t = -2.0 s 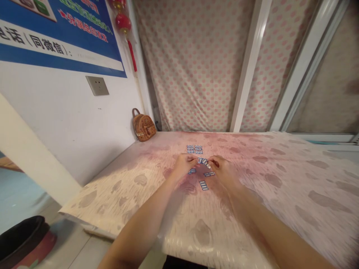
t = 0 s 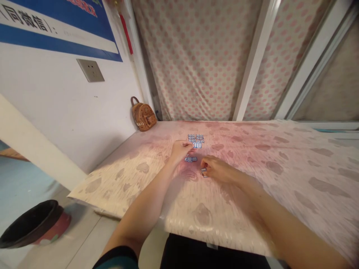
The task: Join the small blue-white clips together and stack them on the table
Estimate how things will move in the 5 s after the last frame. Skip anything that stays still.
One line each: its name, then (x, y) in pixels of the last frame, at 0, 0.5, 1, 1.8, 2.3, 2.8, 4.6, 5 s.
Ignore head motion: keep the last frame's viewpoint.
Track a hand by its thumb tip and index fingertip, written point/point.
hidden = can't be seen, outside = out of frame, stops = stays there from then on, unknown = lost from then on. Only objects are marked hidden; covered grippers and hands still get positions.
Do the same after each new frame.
blue-white clip stack: (197, 146) (200, 146) (207, 148) (208, 147) (207, 148) (206, 148) (194, 142) (194, 142)
blue-white clip strip: (204, 173) (207, 156) hidden hidden hidden hidden hidden hidden
left hand: (193, 145)/(195, 146) (196, 146)/(199, 147) (203, 147)/(204, 149) (204, 147)/(205, 149) (205, 147)/(205, 150) (204, 147)/(204, 149) (192, 144)/(189, 142) (189, 144)/(187, 142)
right hand: (206, 170)/(203, 169) (210, 153)/(210, 156) (213, 149)/(214, 153) (213, 149)/(214, 153) (211, 150)/(212, 152) (210, 152)/(204, 145) (217, 147)/(214, 148) (217, 147)/(215, 149)

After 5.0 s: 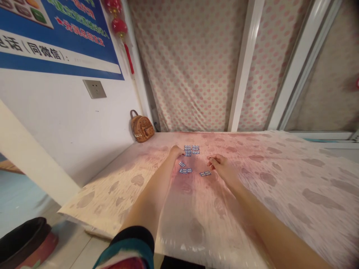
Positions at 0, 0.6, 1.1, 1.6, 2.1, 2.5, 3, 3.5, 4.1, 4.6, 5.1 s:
blue-white clip stack: (182, 164) (181, 165) (202, 161) (206, 158) (203, 165) (203, 162) (200, 163) (205, 158) (203, 159) (203, 159) (206, 158)
blue-white clip strip: (188, 171) (188, 171) (188, 171) (191, 171) (197, 165) (193, 164) hidden hidden hidden hidden (183, 171)
left hand: (185, 156)/(183, 154) (180, 164)/(178, 163) (200, 162)/(196, 162) (196, 172)/(190, 170) (201, 165)/(192, 172) (198, 165)/(195, 171) (202, 164)/(202, 167) (197, 157)/(197, 159) (200, 157)/(199, 159) (201, 157)/(199, 160) (185, 166)/(180, 166)
right hand: (210, 158)/(208, 160) (209, 159)/(208, 161) (203, 162)/(205, 165) (209, 158)/(210, 162) (206, 166)/(203, 164) (207, 162)/(209, 165) (202, 163)/(205, 165) (210, 158)/(210, 161) stops

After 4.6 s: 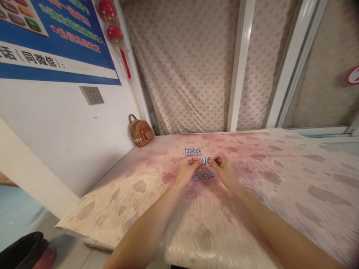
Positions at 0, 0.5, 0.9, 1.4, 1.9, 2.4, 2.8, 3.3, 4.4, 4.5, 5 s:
blue-white clip stack: (205, 161) (208, 160) (208, 160) (206, 161) (205, 161) (204, 160) (205, 160) (205, 159) (196, 157) stops
blue-white clip strip: hidden (186, 175) (188, 175) (199, 160) hidden hidden hidden hidden hidden hidden hidden
left hand: (204, 160)/(202, 162) (187, 170)/(182, 169) (187, 177)/(183, 175) (203, 161)/(198, 163) (203, 162)/(199, 163) (203, 161)/(199, 162) (204, 160)/(201, 161) (204, 160)/(201, 161) (193, 156)/(194, 158) stops
right hand: (210, 160)/(212, 161) (212, 160)/(212, 162) (212, 159)/(213, 161) (210, 161)/(210, 163) (208, 162)/(208, 164) (206, 160)/(208, 164) (205, 164)/(204, 157) (206, 164)/(203, 157) (211, 172)/(210, 171) (212, 176)/(210, 173) (212, 177)/(212, 177)

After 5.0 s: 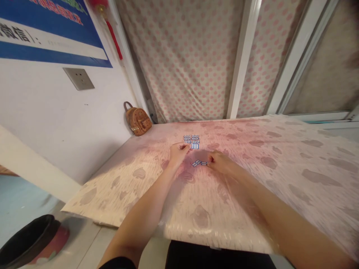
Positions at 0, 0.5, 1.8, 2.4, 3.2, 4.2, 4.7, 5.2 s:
blue-white clip strip: (204, 164) (205, 162) (206, 146) hidden hidden hidden hidden hidden
blue-white clip stack: (195, 146) (195, 146) (199, 146) (205, 146) (194, 142) (196, 144) (201, 147) (203, 148)
blue-white clip strip: (196, 164) (196, 164) (196, 164) (196, 164) (196, 164) (201, 149) hidden hidden
left hand: (191, 145)/(193, 147) (191, 146)/(193, 148) (197, 145)/(200, 147) (201, 146)/(203, 148) (190, 142)/(192, 144) (192, 144)/(194, 146) (198, 146)/(199, 147) (199, 148)/(200, 148)
right hand: (210, 163)/(211, 163) (209, 163)/(209, 164) (209, 145)/(212, 149) (210, 146)/(212, 152) (206, 154)/(203, 154) (208, 151)/(207, 157) (207, 149)/(210, 156) (207, 150)/(211, 156)

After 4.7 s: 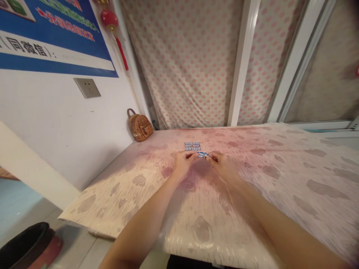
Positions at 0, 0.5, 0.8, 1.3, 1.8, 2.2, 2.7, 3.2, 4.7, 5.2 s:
left hand: (199, 154)/(200, 155) (200, 155)/(201, 156) (199, 153)/(200, 155) (200, 153)/(199, 155) (202, 154)/(202, 157) (200, 153)/(201, 155) (200, 152)/(201, 154) (200, 152)/(202, 154) (195, 152)/(193, 152) (177, 149)/(178, 148)
right hand: (207, 157)/(211, 164) (208, 157)/(212, 164) (207, 159)/(205, 148) (208, 157)/(206, 152) (208, 158)/(206, 160) (208, 157)/(205, 151) (208, 158)/(205, 156) (207, 157)/(204, 155) (225, 154)/(223, 156) (233, 151)/(230, 155)

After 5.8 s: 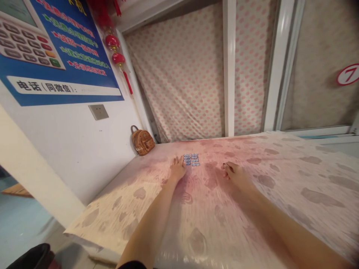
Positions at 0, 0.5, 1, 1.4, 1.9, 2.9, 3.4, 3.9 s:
pile of blue-white clips: (191, 158) (191, 158) (191, 158) (194, 158) (192, 166) (193, 173) (193, 178) (194, 176)
left hand: (184, 162)/(183, 156) (182, 160)/(185, 160) (183, 158)/(185, 157) (198, 159)/(196, 155) (189, 185)/(190, 175) (196, 176)/(199, 170) (202, 158)/(199, 154) (206, 174)/(209, 169)
right hand: (226, 166)/(224, 173) (224, 169)/(223, 176) (224, 170)/(224, 177) (223, 171)/(224, 179) (223, 173)/(223, 180) (221, 175)/(223, 181) stops

